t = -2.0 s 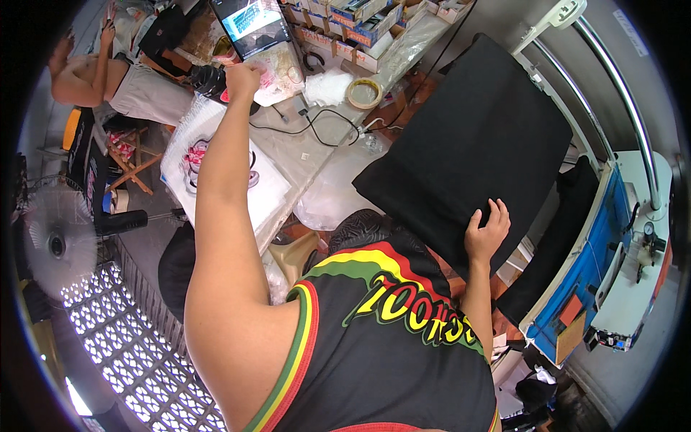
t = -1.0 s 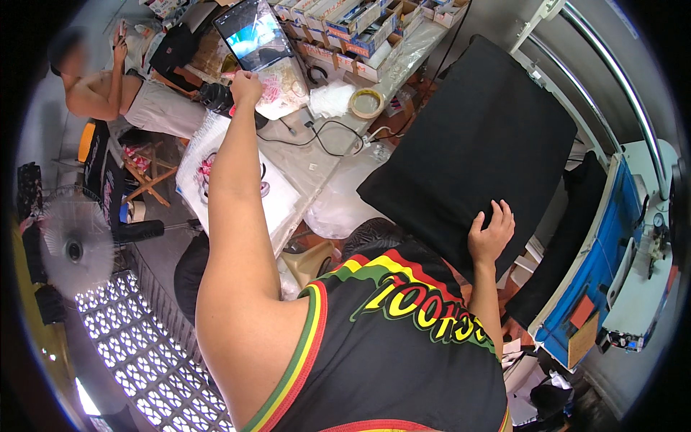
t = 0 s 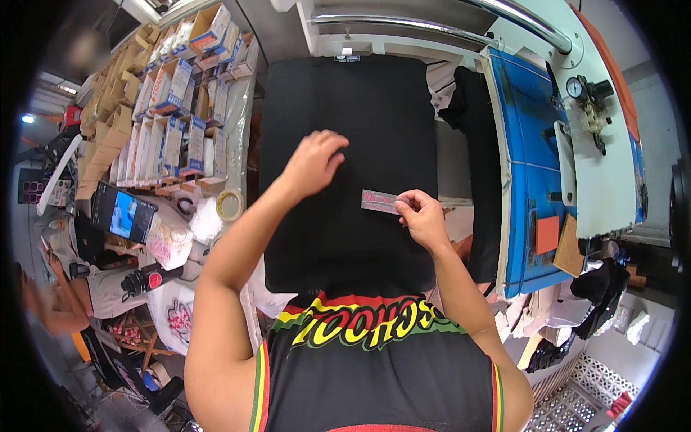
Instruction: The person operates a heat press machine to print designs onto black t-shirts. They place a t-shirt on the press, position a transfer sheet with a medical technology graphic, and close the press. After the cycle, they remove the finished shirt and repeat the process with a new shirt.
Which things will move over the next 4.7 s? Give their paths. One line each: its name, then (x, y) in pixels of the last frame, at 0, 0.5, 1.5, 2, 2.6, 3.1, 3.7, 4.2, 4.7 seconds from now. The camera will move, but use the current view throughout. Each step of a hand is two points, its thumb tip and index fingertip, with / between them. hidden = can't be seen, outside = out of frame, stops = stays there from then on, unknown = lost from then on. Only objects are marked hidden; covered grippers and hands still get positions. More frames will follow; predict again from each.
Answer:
small pink-lettered transfer sheet: (381, 202) (396, 162) (384, 102) stops
left hand: (340, 158)/(346, 144) (330, 78)/(340, 69) (368, 122)/(369, 106) stops
right hand: (396, 202)/(396, 202) (413, 165)/(414, 162) (392, 125)/(404, 109) (390, 127)/(403, 106) (390, 127)/(404, 109) (390, 128)/(404, 110) (436, 110)/(430, 109) (398, 127)/(412, 107) (388, 128)/(402, 108)

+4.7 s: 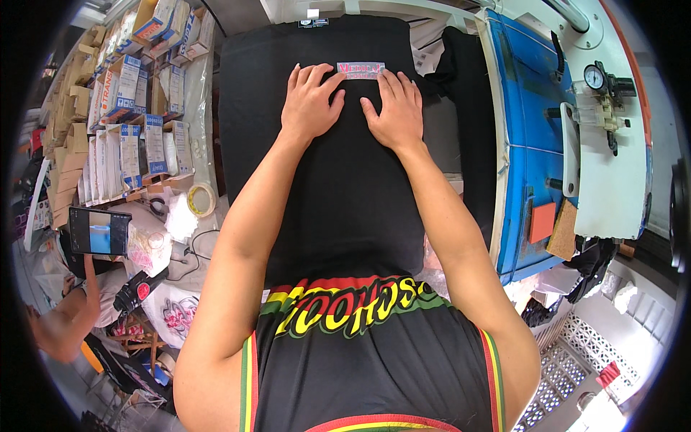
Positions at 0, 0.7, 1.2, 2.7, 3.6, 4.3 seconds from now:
blue and white sliding heat press head: (565, 149) (565, 149) (557, 170) (563, 162) (561, 167) (462, 181)
left hand: (340, 92)/(344, 74) (334, 124)/(336, 121) outside (333, 83)/(332, 69) (332, 84)/(332, 68) (255, 126)/(250, 106)
right hand: (366, 100)/(383, 75) (535, 189)/(538, 188) (578, 214)/(586, 215) (566, 203)/(587, 219) (566, 219)/(581, 221) (479, 256)/(567, 271)

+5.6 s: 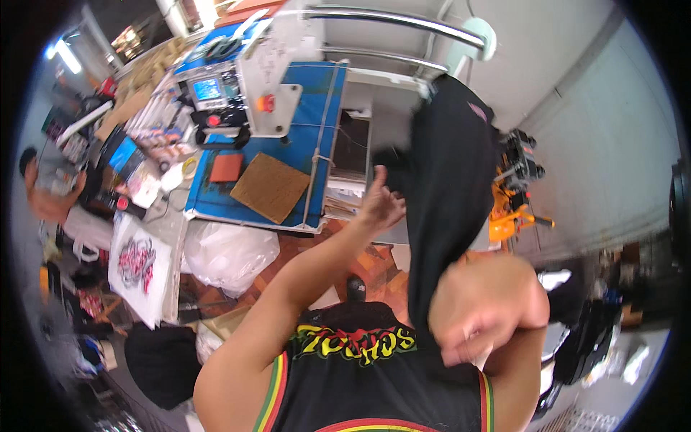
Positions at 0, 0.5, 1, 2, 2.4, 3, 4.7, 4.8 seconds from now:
black t-shirt with Medical Technology graphic: (448, 189) (380, 343) (315, 369) (408, 322) (388, 275) (382, 267) (413, 205) (412, 209)
left hand: (378, 172)/(403, 185) (380, 381)/(389, 367) (351, 400)/(348, 387) (363, 311)/(372, 303) (343, 282)/(349, 271) (306, 276)/(302, 268) (354, 88)/(346, 93) (354, 89)/(347, 96)
right hand: (450, 343)/(458, 329) (346, 309)/(348, 311) (318, 342)/(313, 339) (433, 319)/(430, 313) (424, 273)/(427, 268) (453, 250)/(455, 246) (495, 128)/(493, 132) (494, 129)/(492, 132)

